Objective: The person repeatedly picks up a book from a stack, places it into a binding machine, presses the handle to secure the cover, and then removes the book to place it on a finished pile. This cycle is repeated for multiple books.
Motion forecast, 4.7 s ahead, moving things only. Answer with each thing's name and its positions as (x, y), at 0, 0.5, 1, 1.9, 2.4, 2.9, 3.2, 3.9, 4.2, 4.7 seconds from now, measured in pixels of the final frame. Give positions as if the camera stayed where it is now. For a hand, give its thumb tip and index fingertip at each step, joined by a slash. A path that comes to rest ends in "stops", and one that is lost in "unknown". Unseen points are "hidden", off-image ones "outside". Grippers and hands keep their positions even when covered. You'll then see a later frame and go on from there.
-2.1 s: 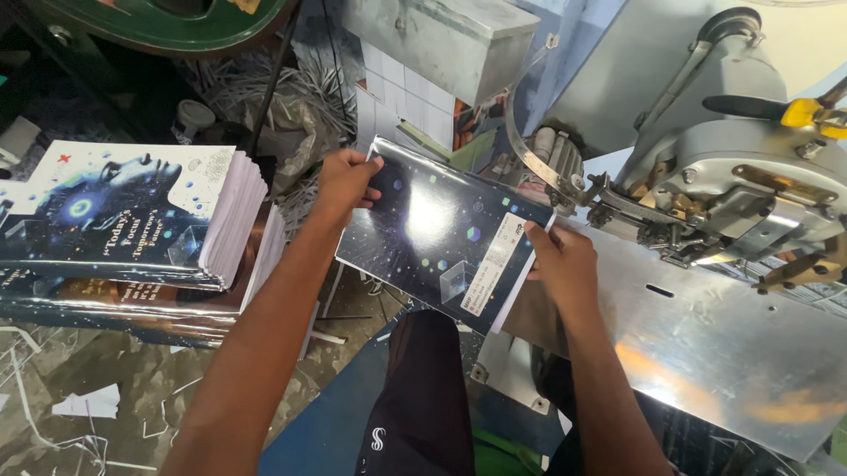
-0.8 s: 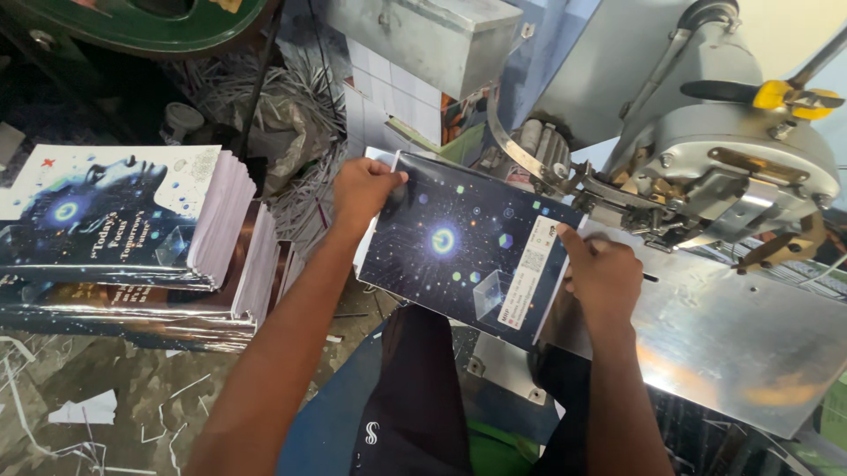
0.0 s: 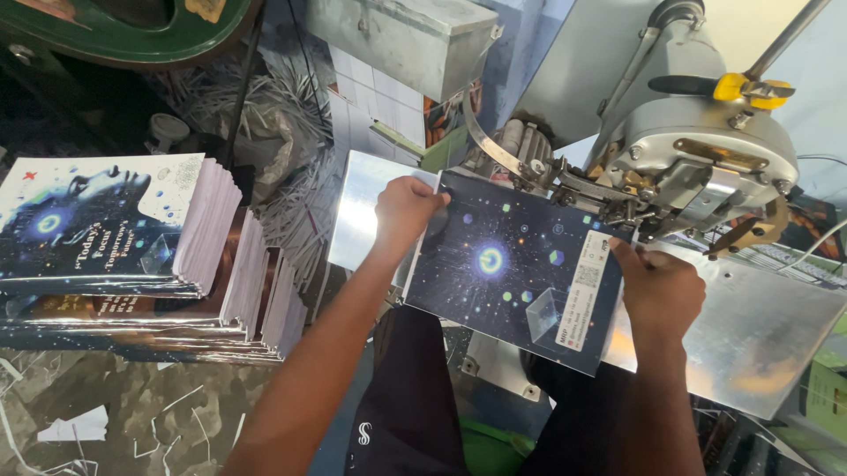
dark blue and white book with face and galaxy cover: (513, 270) (538, 276) (549, 278) (548, 282) (591, 294) (609, 304) (613, 305) (683, 328) (695, 329) (697, 333)
left hand: (448, 198)/(428, 202) (471, 207)/(452, 211) (481, 210)/(461, 213) (481, 214)/(463, 218) (522, 224)/(502, 229) (542, 233)/(519, 236) (543, 231)/(524, 234) (586, 280)/(596, 239) (598, 281)/(610, 243) (600, 281)/(612, 244)
right hand: (616, 243)/(629, 268) (645, 255)/(656, 275) (651, 261)/(697, 262) (656, 273)/(666, 242) (700, 282)/(720, 261) (724, 293)/(742, 269) (722, 293)/(740, 267) (648, 272)/(664, 242) (649, 272)/(674, 238) (651, 276)/(674, 241)

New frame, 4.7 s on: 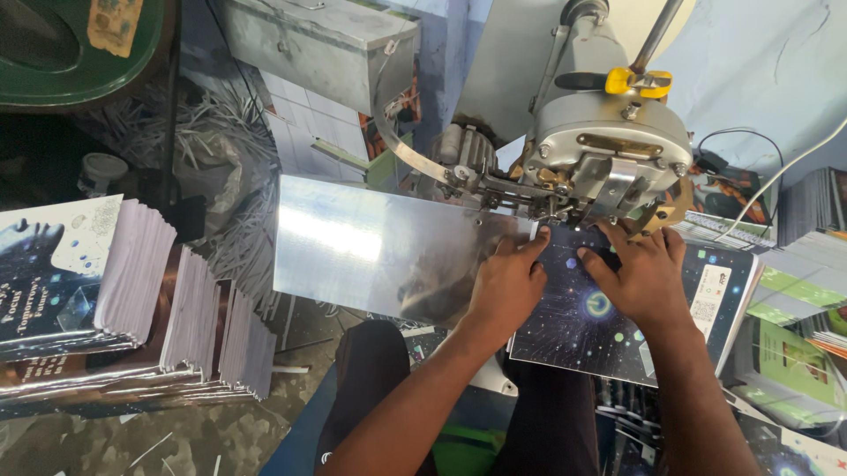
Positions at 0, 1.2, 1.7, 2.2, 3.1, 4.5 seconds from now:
dark blue and white book with face and galaxy cover: (630, 307) (666, 313) (727, 308) outside (765, 316) (758, 306)
left hand: (538, 269)/(546, 232) (589, 312)/(580, 279) (741, 338)/(705, 343) (837, 346)/outside (694, 303)/(696, 309) (677, 309)/(663, 324)
right hand: (584, 258)/(602, 222) (687, 289)/(692, 237) (765, 331)/(756, 299) outside (683, 357)/(712, 310) (707, 384)/(713, 361)

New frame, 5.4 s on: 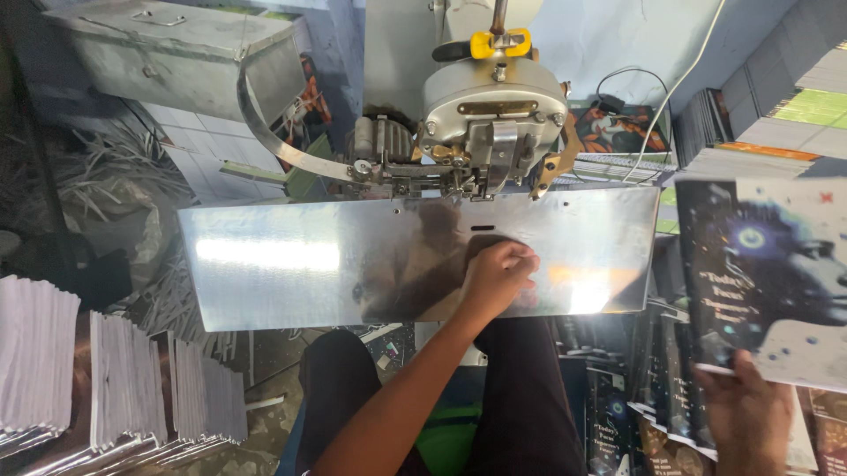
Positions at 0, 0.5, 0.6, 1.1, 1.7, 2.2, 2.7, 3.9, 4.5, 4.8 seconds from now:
dark blue and white book with face and galaxy cover: (781, 280) (767, 388) (763, 391) (748, 394) (771, 406) (771, 394) hidden hidden hidden hidden
left hand: (535, 259)/(533, 257) (523, 261)/(528, 263) (523, 261)/(528, 262) (521, 264)/(525, 266) (527, 268)/(526, 260) (379, 258)/(373, 239) (289, 268)/(275, 238) (244, 320)/(234, 289) outside outside
right hand: (745, 358)/(757, 339) (761, 399)/(742, 389) (751, 404)/(733, 395) (749, 411)/(736, 407) (756, 371)/(776, 362) (630, 286)/(633, 264) (455, 282)/(444, 255) (287, 246)/(282, 200) stops

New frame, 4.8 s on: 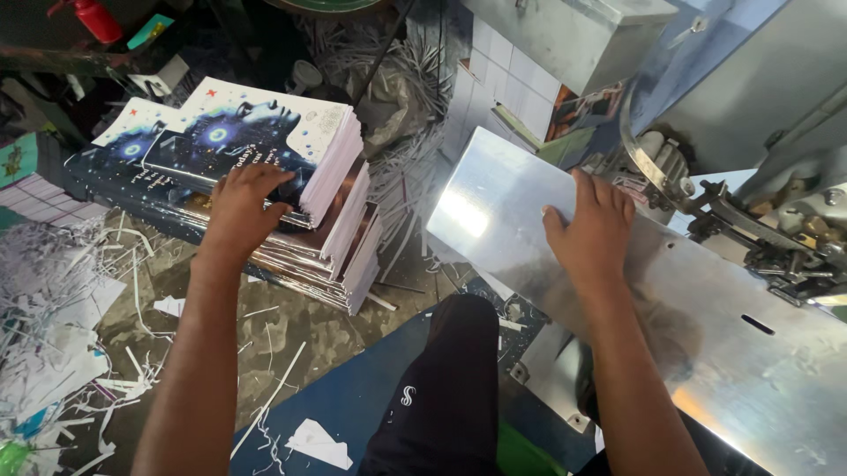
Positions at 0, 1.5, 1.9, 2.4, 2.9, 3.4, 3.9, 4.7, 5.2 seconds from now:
dark blue and white book with face and galaxy cover: (246, 140) (326, 190) (378, 216) (470, 238) (481, 236) (462, 231) (439, 233) (427, 193) (495, 174)
left hand: (287, 211)/(289, 176) (362, 268)/(357, 225) (353, 169)/(336, 118) (412, 170)/(423, 143) (414, 178)/(416, 158) (387, 242)/(393, 214) (365, 248)/(371, 221) (344, 185)/(353, 164) (411, 60)/(435, 97)
right hand: (549, 210)/(576, 171) (376, 224)/(372, 221) (446, 258)/(439, 242) (548, 297)/(533, 282) (557, 303)/(546, 284) (550, 298)/(538, 279) (588, 283)/(575, 241) (525, 316)/(522, 305) (583, 240)/(578, 220)

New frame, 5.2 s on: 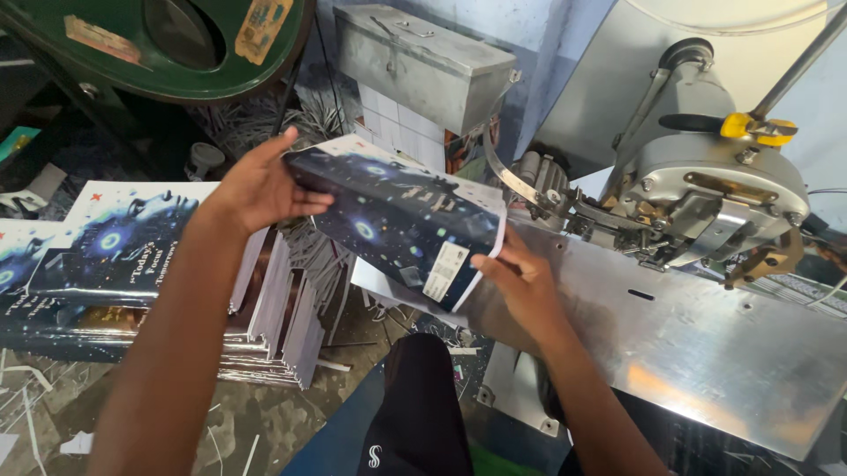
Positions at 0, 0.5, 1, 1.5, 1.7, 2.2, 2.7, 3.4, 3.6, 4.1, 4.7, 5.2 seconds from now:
dark blue and white book with face and galaxy cover: (401, 218) (424, 243) (444, 259) (447, 268) (452, 270) (486, 283) (532, 303) (565, 308) (563, 305) (566, 307) (600, 325) (627, 333)
left hand: (292, 134)/(324, 162) (354, 175)/(356, 175) (382, 194)/(374, 196) (385, 200)/(373, 205) (391, 203)/(378, 207) (423, 213)/(409, 218) (467, 230)/(453, 233) (501, 238)/(488, 242) (498, 239)/(483, 243) (498, 241)/(480, 232) (533, 256)/(529, 237) (556, 267)/(553, 242)
right hand: (480, 263)/(472, 247) (510, 242)/(506, 233) (524, 238)/(531, 265) (525, 246)/(535, 275) (533, 247)/(542, 277) (574, 261)/(581, 288) (629, 277)/(638, 304) (668, 294)/(685, 270) (665, 296)/(680, 268) (667, 300)/(685, 273) (710, 315)/(728, 294) (742, 321)/(758, 299)

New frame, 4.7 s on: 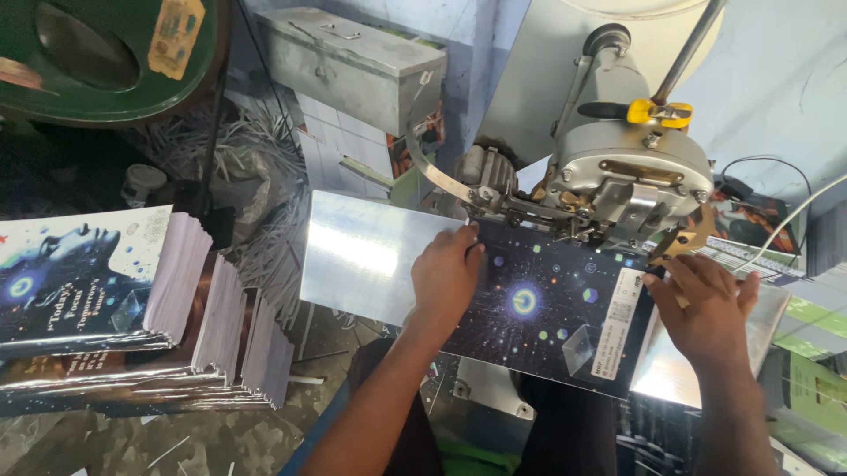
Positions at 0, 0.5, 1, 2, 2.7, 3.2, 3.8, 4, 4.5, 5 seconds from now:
dark blue and white book with face and galaxy cover: (549, 307) (574, 312) (579, 316) (650, 331) (653, 337) (684, 339) (790, 361) outside outside (780, 357)
left hand: (480, 246)/(475, 228) (502, 255)/(498, 231) (503, 264)/(502, 235) (566, 284)/(568, 248) (569, 290)/(571, 248) (632, 352)/(623, 328) (816, 352)/(797, 394) outside (769, 325)/(764, 351) (678, 303)/(688, 321)
right hand: (650, 287)/(665, 266) (678, 290)/(692, 267) (683, 291)/(693, 262) (618, 279)/(635, 252) (651, 302)/(656, 259) (700, 317)/(713, 261) outside outside (793, 415)/(812, 361) (681, 384)/(710, 338)

